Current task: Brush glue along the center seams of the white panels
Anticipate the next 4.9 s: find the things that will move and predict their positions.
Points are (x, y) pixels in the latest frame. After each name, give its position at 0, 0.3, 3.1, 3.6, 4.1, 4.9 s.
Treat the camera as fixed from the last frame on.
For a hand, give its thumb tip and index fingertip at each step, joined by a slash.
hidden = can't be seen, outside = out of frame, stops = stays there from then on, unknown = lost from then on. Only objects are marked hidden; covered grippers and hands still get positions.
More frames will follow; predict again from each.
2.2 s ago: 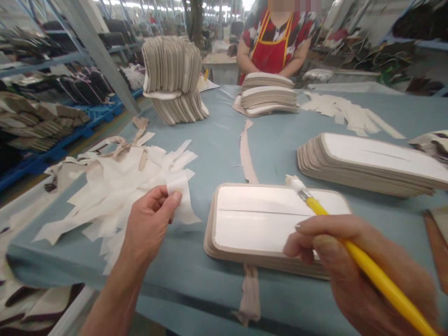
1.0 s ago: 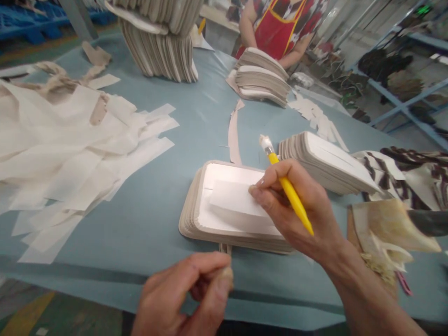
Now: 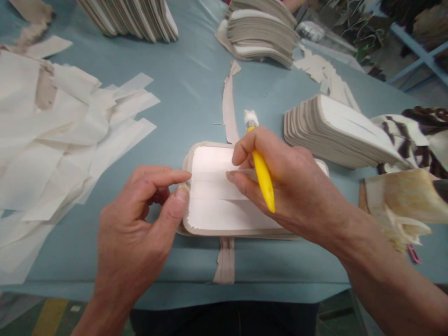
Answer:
yellow-handled glue brush: (260, 163) (259, 166) (327, 172) (320, 171) (317, 167) (301, 187)
translucent white fabric strip: (223, 185) (226, 185) (238, 187) (237, 185) (234, 183) (245, 180)
left hand: (180, 189)/(189, 180) (192, 188)/(195, 179) unknown
right hand: (240, 177)/(235, 167) (238, 179)/(232, 169) (301, 177)/(311, 172) (297, 177)/(304, 172) (304, 171)/(302, 170) (280, 202)/(291, 192)

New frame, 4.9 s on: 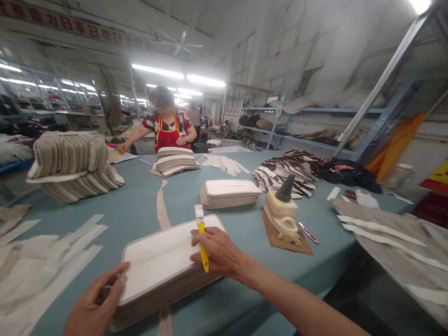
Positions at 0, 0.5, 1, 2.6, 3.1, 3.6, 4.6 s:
yellow-handled glue brush: (202, 240) (234, 209) (239, 185) (186, 241) (190, 241) (194, 240) (164, 236)
white panel with beige border: (232, 188) (232, 188) (235, 188) (168, 259) (170, 255) (180, 255) (174, 254)
right hand: (195, 257)/(196, 246) (228, 212)/(228, 208) (232, 201)/(233, 191) (185, 301)/(172, 261) unknown

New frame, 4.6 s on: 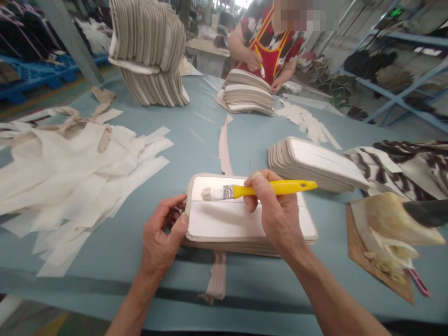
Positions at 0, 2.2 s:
yellow-handled glue brush: (259, 189) (323, 201)
left hand: (184, 213)/(184, 200) (190, 211)/(192, 191)
right hand: (250, 170)/(248, 191) (297, 190)/(305, 209)

